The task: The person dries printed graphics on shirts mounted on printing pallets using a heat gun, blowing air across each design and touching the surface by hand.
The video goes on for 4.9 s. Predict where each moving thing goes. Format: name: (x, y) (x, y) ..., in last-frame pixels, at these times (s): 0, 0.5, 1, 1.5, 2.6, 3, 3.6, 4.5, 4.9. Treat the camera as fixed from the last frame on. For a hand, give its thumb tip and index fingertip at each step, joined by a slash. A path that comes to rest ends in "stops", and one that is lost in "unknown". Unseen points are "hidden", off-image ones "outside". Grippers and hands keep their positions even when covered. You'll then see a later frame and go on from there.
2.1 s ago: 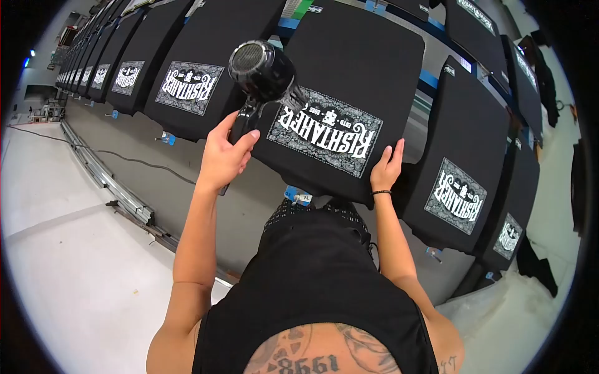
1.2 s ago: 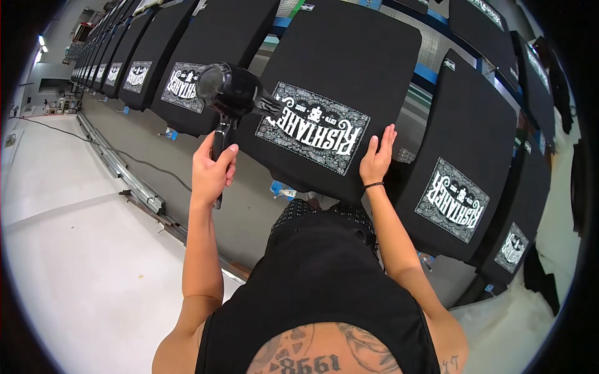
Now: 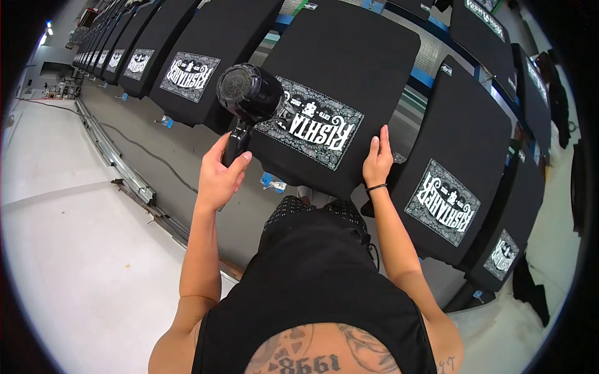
black hair-dryer-style heat gun: (251, 101) (265, 105) (283, 110) (300, 114) (331, 91) (336, 103) (313, 130) (297, 84) (221, 80)
left hand: (251, 153)/(246, 136) (260, 160)/(256, 140) (275, 165)/(270, 141) (289, 171)/(286, 147) (316, 146)/(311, 126) (321, 160)/(314, 140) (303, 190)/(297, 165) (291, 141)/(287, 125) (220, 125)/(220, 117)

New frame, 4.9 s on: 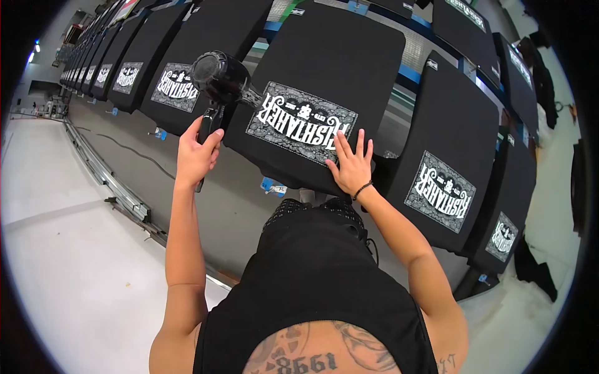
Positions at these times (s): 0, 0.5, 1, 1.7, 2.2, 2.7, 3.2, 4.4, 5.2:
black hair-dryer-style heat gun: (221, 85) (243, 127) (286, 74) (341, 176) (472, 187) (461, 175) (466, 182) (469, 206) (470, 228)
left hand: (222, 130)/(220, 122) (230, 183)/(228, 161) (278, 125)/(272, 108) (331, 231)/(322, 231) (455, 231)/(450, 215) (449, 219)/(443, 199) (458, 226)/(451, 209) (463, 245)/(457, 235) (464, 265)/(458, 253)
right hand: (329, 161)/(338, 137) (334, 158)/(341, 137) (326, 162)/(339, 141) (397, 195)/(403, 182) (477, 224)/(477, 222) (476, 208)/(481, 203) (482, 198)/(485, 191) stops

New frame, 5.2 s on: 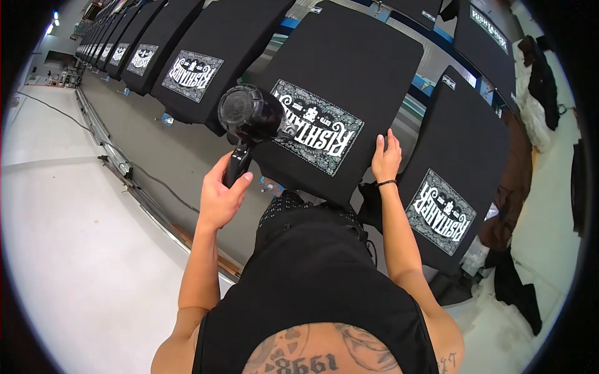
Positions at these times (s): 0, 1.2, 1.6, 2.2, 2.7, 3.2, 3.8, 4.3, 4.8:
black hair-dryer-style heat gun: (251, 120) (304, 123) (329, 117) (331, 127) (297, 153) (213, 98) (325, 81) (269, 119) (214, 78)
left hand: (251, 172)/(246, 155) (291, 177)/(287, 156) (311, 173)/(306, 150) (309, 182)/(305, 157) (277, 208)/(276, 182) (210, 143)/(209, 132) (293, 125)/(295, 105) (245, 170)/(248, 146) (208, 121)/(208, 108)

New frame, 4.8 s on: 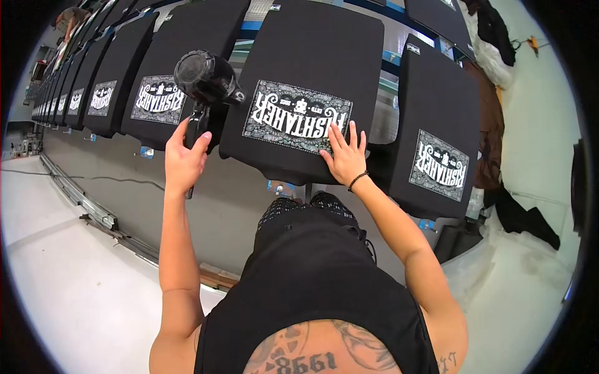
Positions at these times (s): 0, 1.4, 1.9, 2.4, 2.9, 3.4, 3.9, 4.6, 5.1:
black hair-dryer-style heat gun: (206, 85) (467, 146) (463, 151) (455, 175) (454, 192) (474, 160) (468, 156) (469, 182) (467, 193)
left hand: (210, 133)/(204, 120) (463, 188)/(456, 175) (460, 192)/(451, 179) (451, 219)/(441, 203) (456, 233)/(445, 220) (472, 199)/(465, 188) (467, 194)/(459, 184) (470, 218)/(461, 207) (469, 230)/(459, 218)
right hand: (323, 152)/(331, 129) (469, 184)/(474, 177) (471, 181)/(474, 175) (473, 181)/(473, 174) (476, 174)/(475, 167) (480, 172)/(478, 163) (481, 170)/(479, 162) (480, 165)/(477, 156) (479, 166)/(475, 157)

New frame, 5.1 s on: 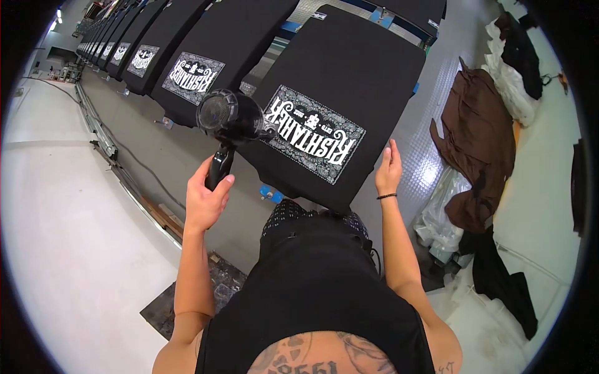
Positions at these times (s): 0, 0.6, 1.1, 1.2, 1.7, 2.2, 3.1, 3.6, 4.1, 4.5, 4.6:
black hair-dryer-style heat gun: (231, 122) (248, 119) (265, 95) (263, 98) (258, 126) (283, 93) (279, 124) (276, 138) (293, 136) (300, 140) (309, 129)
left hand: (233, 177)/(226, 157) (249, 172)/(242, 152) (266, 149)/(259, 130) (263, 153)/(257, 134) (255, 181)/(249, 161) (276, 150)/(271, 130) (292, 183)/(278, 163) (289, 195)/(276, 175) (302, 196)/(285, 173) (310, 200)/(295, 181) (316, 189)/(301, 170)

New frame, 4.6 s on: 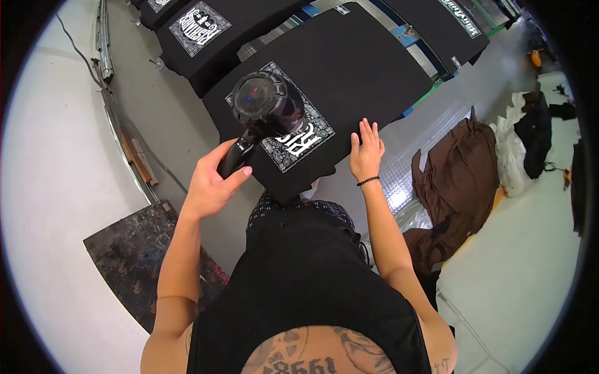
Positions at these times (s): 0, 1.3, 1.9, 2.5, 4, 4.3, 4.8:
black hair-dryer-style heat gun: (266, 111) (260, 141) (176, 90) (273, 59) (300, 60) (488, 135) (544, 163)
left hand: (250, 171)/(246, 148) (236, 196)/(236, 173) (170, 139)/(170, 125) (246, 113)/(248, 94) (276, 127)/(274, 102) (479, 173)/(483, 132) (487, 116)/(482, 99)
right hand: (354, 135)/(362, 123) (354, 134)/(360, 123) (341, 140)/(351, 129) (344, 143)/(352, 131) (333, 171)/(336, 155) (470, 148)/(458, 136) (536, 159)/(535, 161)

